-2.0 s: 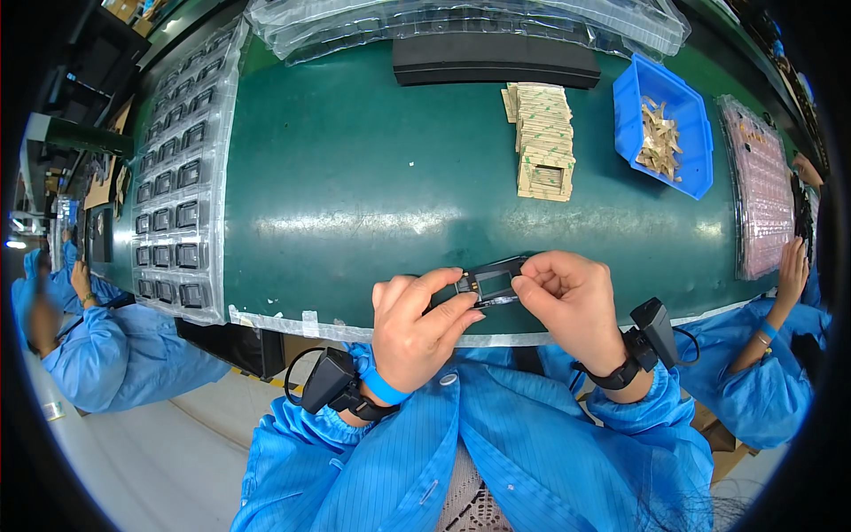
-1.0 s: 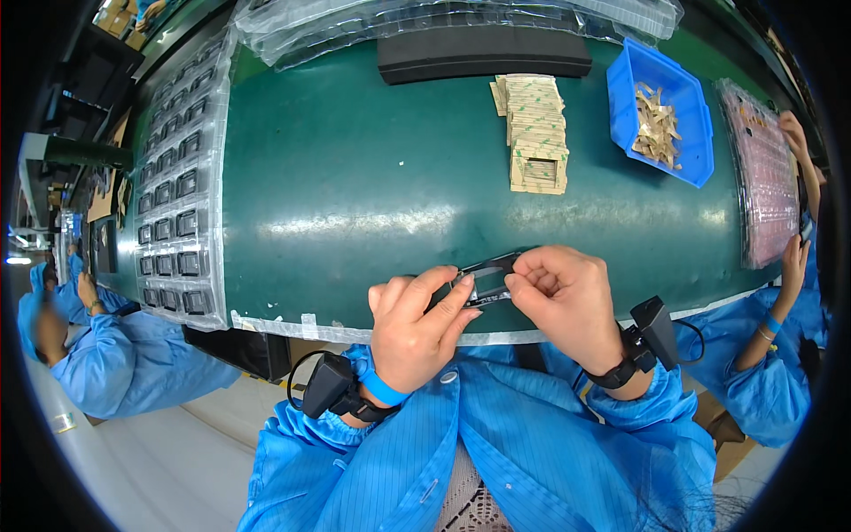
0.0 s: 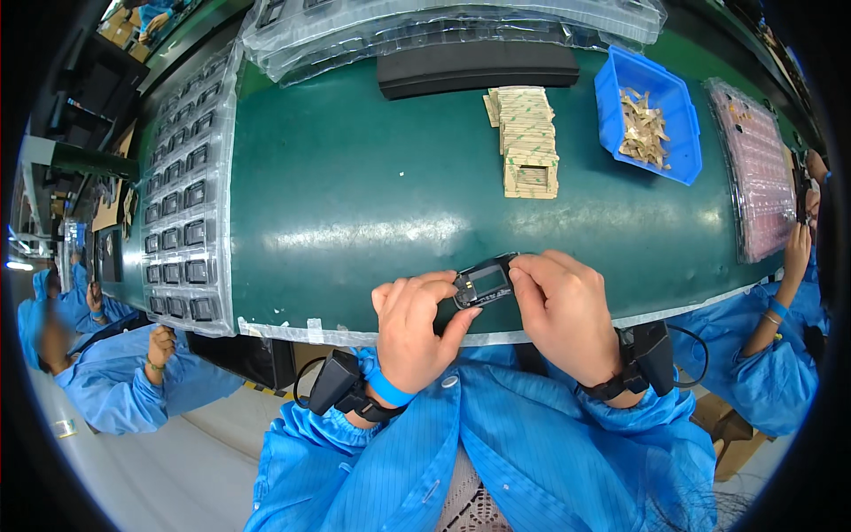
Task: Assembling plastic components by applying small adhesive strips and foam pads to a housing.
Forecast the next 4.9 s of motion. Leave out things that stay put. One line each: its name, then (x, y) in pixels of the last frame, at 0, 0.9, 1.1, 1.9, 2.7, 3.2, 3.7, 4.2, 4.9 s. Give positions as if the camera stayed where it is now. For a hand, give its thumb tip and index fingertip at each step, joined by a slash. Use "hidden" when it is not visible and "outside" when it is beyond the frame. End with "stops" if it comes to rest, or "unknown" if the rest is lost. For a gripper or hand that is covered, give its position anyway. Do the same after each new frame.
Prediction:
black plastic housing: (481, 283) (495, 275) (493, 277) (493, 276) (479, 274) (473, 281) (459, 276) (479, 275) (475, 276)
left hand: (472, 313)/(454, 291) (470, 255)/(472, 230) (476, 252)/(476, 235) (484, 265)/(478, 249) (462, 307)/(477, 291) (461, 308)/(481, 288) (463, 308)/(482, 290) (458, 305)/(475, 292) (459, 299)/(458, 268)
right hand: (520, 273)/(515, 266) (518, 250)/(514, 239) (512, 250)/(511, 243) (517, 249)/(529, 253) (518, 293)/(498, 270) (476, 272)/(466, 263) (469, 263)/(463, 258) (552, 243)/(549, 241) (627, 157)/(624, 151)

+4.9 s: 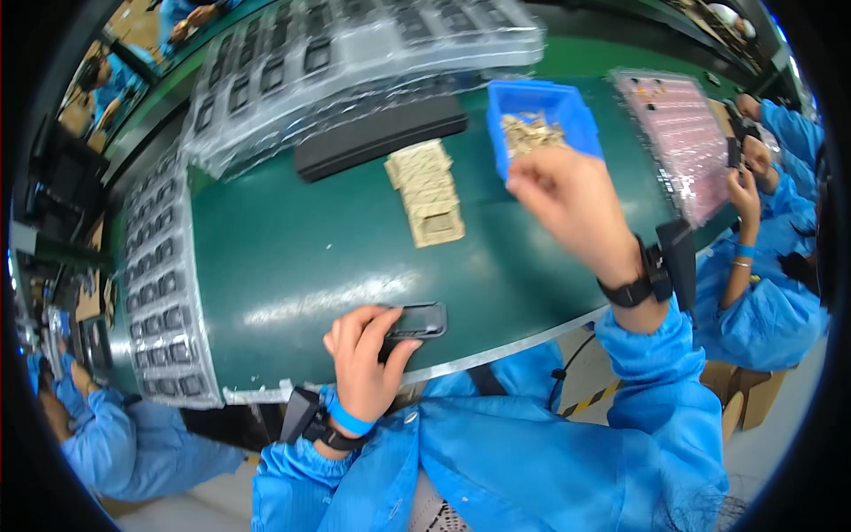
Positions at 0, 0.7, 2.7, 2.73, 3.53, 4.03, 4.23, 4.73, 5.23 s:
black plastic housing: (414, 321) (399, 315) (415, 322) (414, 322) (428, 310) (419, 310) (420, 308) (410, 313) (413, 307)
black adhesive foam frame: (414, 321) (411, 316) (428, 326) (428, 326) (432, 312) (421, 311) stops
left hand: (405, 343)/(396, 316) (401, 307)/(393, 296) (442, 343)/(420, 324) (442, 344)/(420, 324) (430, 342)/(388, 292) (410, 339)/(383, 285) (423, 312)/(409, 290) (404, 304)/(400, 304) (401, 301)/(398, 300)
right hand: (520, 182)/(517, 177) (426, 308)/(434, 305) (443, 294)/(449, 289) (443, 293)/(449, 288) (548, 157)/(554, 156) (535, 172)/(533, 164) (454, 286)/(450, 269) (432, 303)/(436, 298) (444, 296)/(451, 288)

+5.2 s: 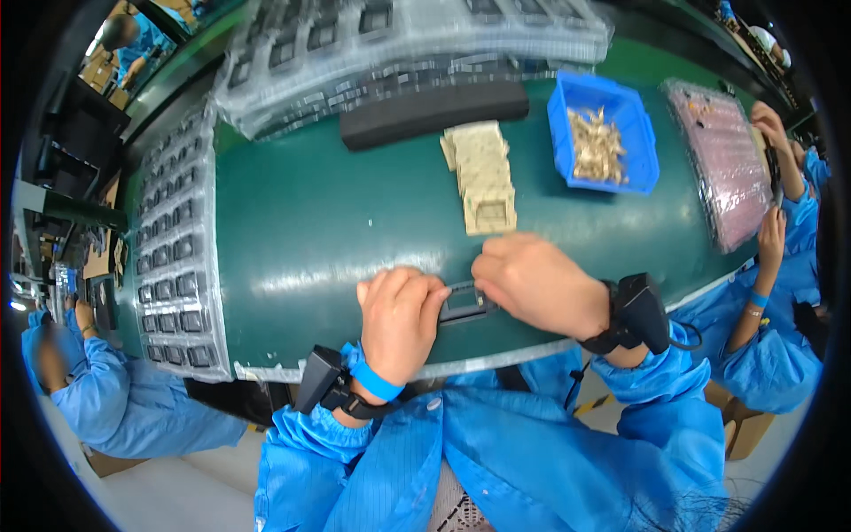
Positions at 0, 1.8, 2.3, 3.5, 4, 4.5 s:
black plastic housing: (463, 302) (432, 14) stops
black plastic housing: (483, 8) (440, 269) (473, 293) (485, 293) stops
black adhesive foam frame: (491, 214) (491, 214) (483, 227) (507, 247) (489, 248) (532, 230)
left hand: (439, 289)/(436, 289) (423, 276)/(427, 269) (437, 289)/(442, 282) (472, 267)/(481, 276) (455, 258)/(464, 266) (485, 249)/(489, 246)
right hand: (485, 289)/(492, 282) (455, 267)/(453, 268) (494, 247)/(494, 236) (498, 284)/(503, 276) (616, 132)/(610, 120) (551, 229)/(544, 227)

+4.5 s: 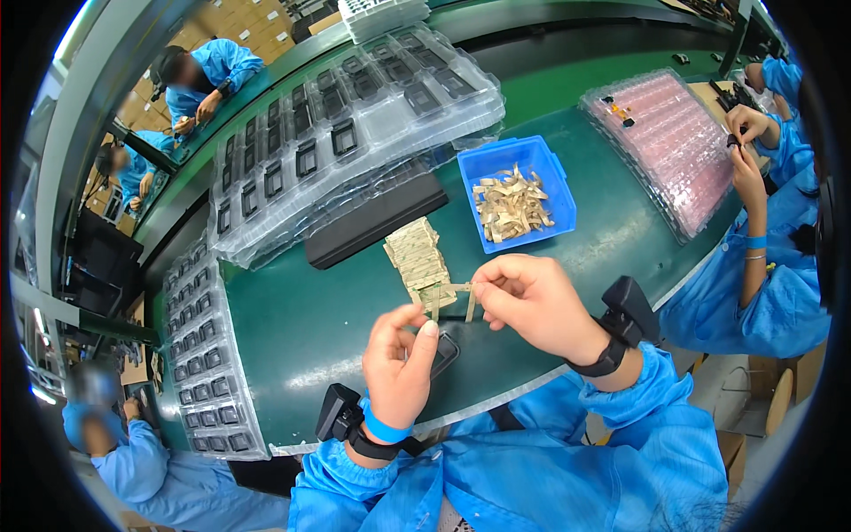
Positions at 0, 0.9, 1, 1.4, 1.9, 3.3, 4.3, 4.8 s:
black adhesive foam frame: (452, 302) (482, 284) (497, 285) (557, 246) (548, 252) (443, 331) (435, 365) (435, 365)
tan backing paper strip: hidden (486, 293) (490, 288) (490, 217) (486, 206) hidden hidden hidden
left hand: (426, 324)/(432, 321) (479, 295)/(482, 293) (485, 290)/(488, 288) (481, 222)/(479, 216) (476, 206)/(476, 204) (437, 382)/(402, 349) (442, 393)/(426, 382) (443, 394)/(427, 380)
right hand: (473, 295)/(471, 294) (500, 295)/(496, 284) (511, 290)/(508, 280) (579, 236)/(570, 238) (571, 242)/(561, 244) (464, 317)/(467, 320) (454, 355)/(460, 354) (456, 354)/(461, 353)

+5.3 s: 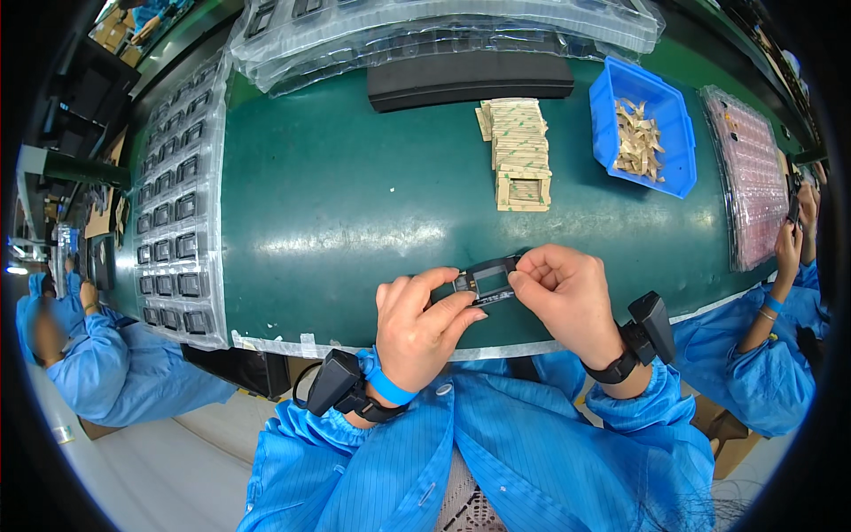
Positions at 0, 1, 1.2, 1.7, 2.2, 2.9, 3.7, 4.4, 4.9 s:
black plastic housing: (480, 282) (485, 283) (484, 285) (451, 277) (446, 281) (446, 284) (462, 284) (455, 282) (449, 290)
black adhesive foam frame: (491, 281) (489, 281) (488, 282) (448, 276) (448, 278) (451, 281) (464, 279) (463, 278) hidden
left hand: (476, 317)/(468, 297) (475, 315)/(470, 277) (477, 313)/(459, 267) (464, 299)/(435, 262) (411, 270)/(407, 246) (421, 259)/(419, 246) (456, 312)/(461, 299) (445, 307)/(456, 292) (449, 314)/(459, 292)
right hand: (515, 275)/(518, 274) (513, 277)/(518, 271) (519, 275)/(519, 270) (516, 268)/(514, 253) (460, 242)/(450, 231) (449, 241)/(453, 243) (507, 280)/(521, 283) (493, 292)/(479, 272) (454, 274)/(448, 272)

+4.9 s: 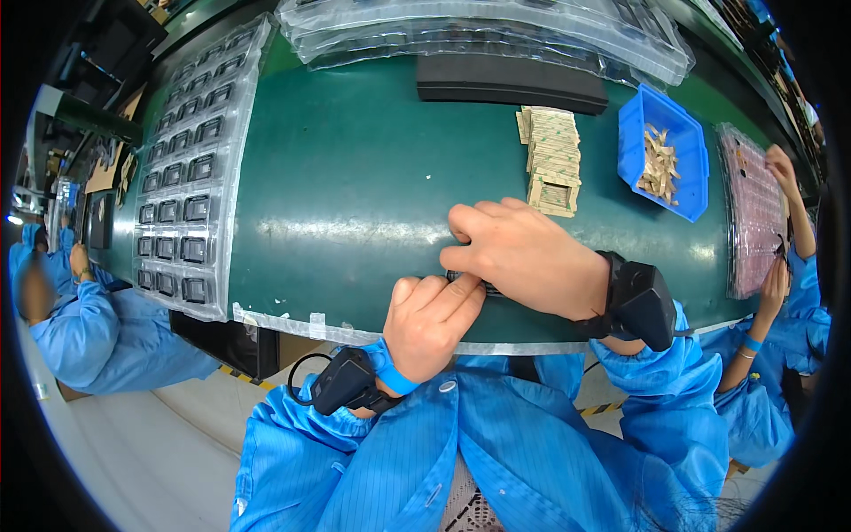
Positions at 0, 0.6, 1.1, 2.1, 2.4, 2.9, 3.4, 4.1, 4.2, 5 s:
black plastic housing: (476, 282) (463, 277) (487, 276) (494, 282) (487, 267) (491, 280) (486, 281) (495, 289) (494, 289) (504, 284)
black adhesive foam frame: hidden hidden (487, 276) (494, 282) (487, 268) (491, 280) (486, 281) (495, 289) (494, 289) (504, 284)
tan backing paper strip: hidden hidden hidden hidden hidden hidden hidden (498, 273) (496, 273) (571, 247)
left hand: (464, 309)/(477, 288) (465, 310)/(478, 288) (460, 302)/(476, 288) (476, 266)/(478, 255) (466, 261)/(458, 252) (483, 288)/(480, 252) (483, 310)/(473, 271) (497, 317)/(484, 287) (498, 317)/(485, 287) (490, 312)/(474, 256)
right hand: (476, 269)/(470, 266) (475, 262)/(470, 257) (582, 242)/(576, 237) (504, 272)/(512, 264) (510, 272)/(517, 272) (520, 276)/(524, 265) (506, 290)/(504, 271) (512, 266)/(523, 263) (512, 265)/(523, 262) (593, 246)/(602, 241)

